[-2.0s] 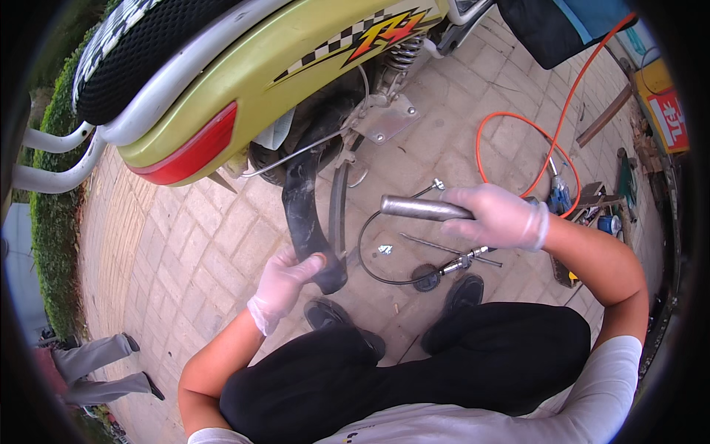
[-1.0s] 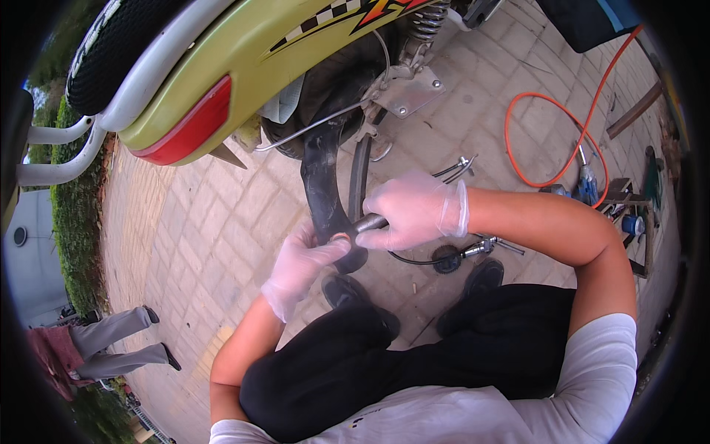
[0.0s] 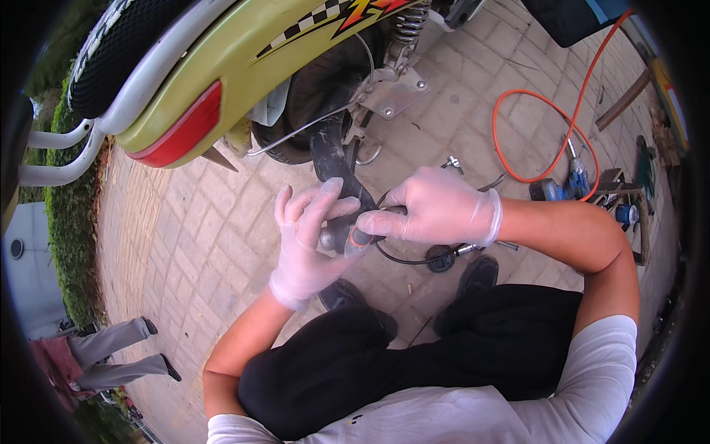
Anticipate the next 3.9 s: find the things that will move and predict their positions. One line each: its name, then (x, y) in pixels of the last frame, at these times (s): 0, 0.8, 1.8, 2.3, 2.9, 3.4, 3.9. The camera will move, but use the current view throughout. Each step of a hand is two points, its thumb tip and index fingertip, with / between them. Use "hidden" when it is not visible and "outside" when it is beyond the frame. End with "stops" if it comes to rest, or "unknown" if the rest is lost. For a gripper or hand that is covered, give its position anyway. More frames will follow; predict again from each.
black rubber inner tube: (338, 183) (357, 185) (373, 152) (364, 141) stops
tire lever with thick cylindrical metal handle: (399, 214) (410, 180) (424, 144) (421, 129) (438, 138) (434, 141) (433, 141)
long L-shaped socket wrench: (467, 229) (467, 229) (466, 232) (537, 231) (524, 184) (538, 203) (539, 221)
left hand: (359, 241)/(337, 182) (384, 230)/(389, 170) (391, 178)/(388, 156) (394, 167)/(387, 157) (398, 179)/(403, 152) (386, 181)/(401, 151) (389, 175)/(395, 158)
right hand: (366, 234)/(416, 223) (380, 208)/(422, 191) (449, 225)/(450, 226) (531, 253)/(525, 229) (482, 287)/(501, 245) (468, 277)/(472, 247) (453, 289)/(458, 262)

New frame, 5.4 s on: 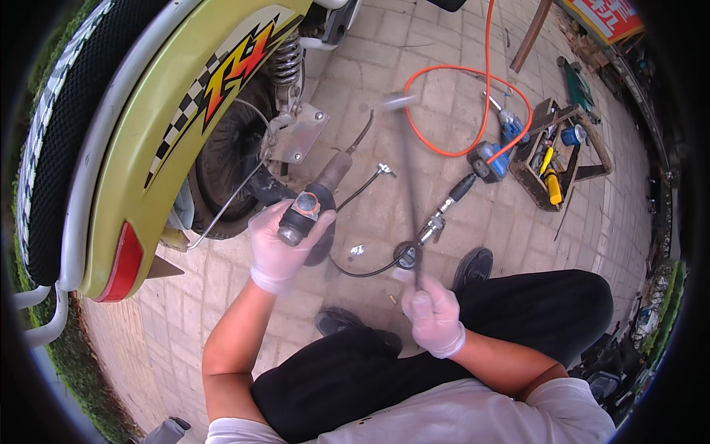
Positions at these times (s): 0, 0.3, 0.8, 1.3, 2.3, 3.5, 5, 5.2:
long L-shaped socket wrench: (409, 200) (337, 228) (339, 225) (341, 227) (341, 230) (335, 240) (332, 222) (335, 224)
right hand: (398, 291)/(390, 270) (390, 294)/(384, 276) (394, 290)/(383, 277) (398, 287)/(391, 276) (399, 288)/(390, 281) (400, 293)/(390, 283) (396, 284)/(382, 281) (389, 289)/(380, 288)

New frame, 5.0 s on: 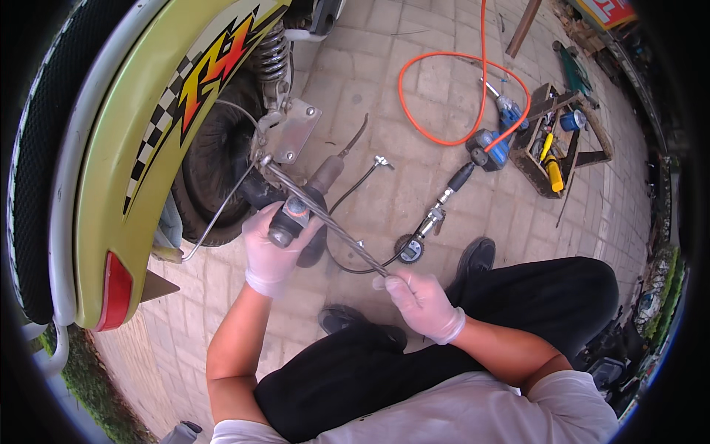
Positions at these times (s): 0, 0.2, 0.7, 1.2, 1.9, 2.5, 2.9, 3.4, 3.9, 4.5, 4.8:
black rubber inner tube: (266, 196) (265, 197) (266, 195) (264, 194) (263, 200) (271, 203) (262, 246) (263, 256) (265, 261) (251, 263) (265, 250)
tire lever with thick cylindrical metal handle: (330, 171) (332, 169) (343, 172) (347, 169) (337, 169) (343, 189) (396, 231) (432, 175) (432, 175) (439, 168) (390, 195)
long L-shaped socket wrench: (330, 222) (332, 224) (339, 229) (340, 239) (497, 202) hidden hidden hidden hidden hidden hidden
left hand: (320, 218)/(302, 210) (317, 218)/(302, 209) (316, 221)/(310, 207) (317, 213)/(310, 208) (311, 211)/(291, 205) (324, 237)/(308, 221) (322, 301)/(254, 259) (276, 278)/(285, 274) (267, 271)/(308, 264) (244, 284)/(284, 265) (259, 272)/(281, 265)
right hand: (399, 284)/(384, 280) (392, 289)/(383, 288) (402, 288)/(395, 286) (398, 293)/(387, 289) (495, 195)/(484, 202) (393, 191)/(386, 143) (404, 244)/(414, 234) (328, 240)/(343, 243) (267, 248)/(281, 249) (445, 158)/(443, 164) (378, 171)/(381, 168)

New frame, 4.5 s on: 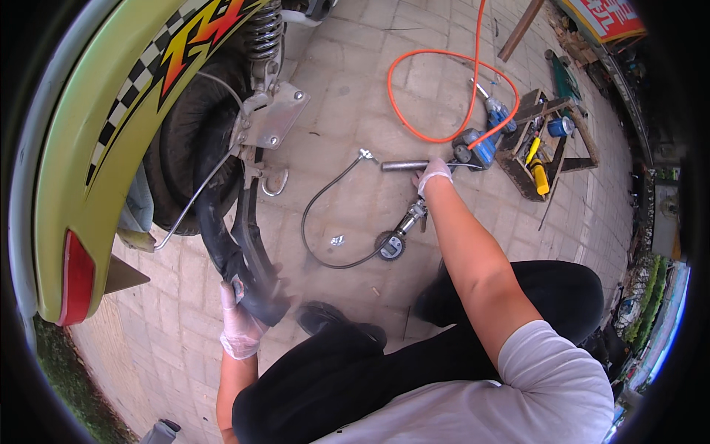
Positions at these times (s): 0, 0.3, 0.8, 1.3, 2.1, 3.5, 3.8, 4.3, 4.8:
black rubber inner tube: (227, 255) (242, 241) (262, 237) (233, 273) (227, 276) (220, 275) (218, 276) (204, 269) (187, 218)
tire lever with thick cylindrical metal handle: (424, 165) (376, 188) (373, 236) (380, 281) (377, 300) (353, 308) (358, 307) (345, 312) (329, 261)
left hand: (220, 277)/(262, 258) (235, 264)/(259, 258) (268, 254)/(296, 257) (253, 290)/(263, 274) (247, 291)/(256, 272) (231, 292)/(251, 273) (230, 293)/(248, 285) (214, 289)/(231, 274) (178, 227)/(200, 195)
right hand: (430, 156)/(427, 162) (363, 164)/(366, 161) (354, 241)/(361, 237) (377, 282)/(336, 273) (359, 299)/(339, 302) (349, 314)/(315, 308) (353, 313)/(317, 303) (342, 316)/(301, 301) (336, 263)/(290, 241)

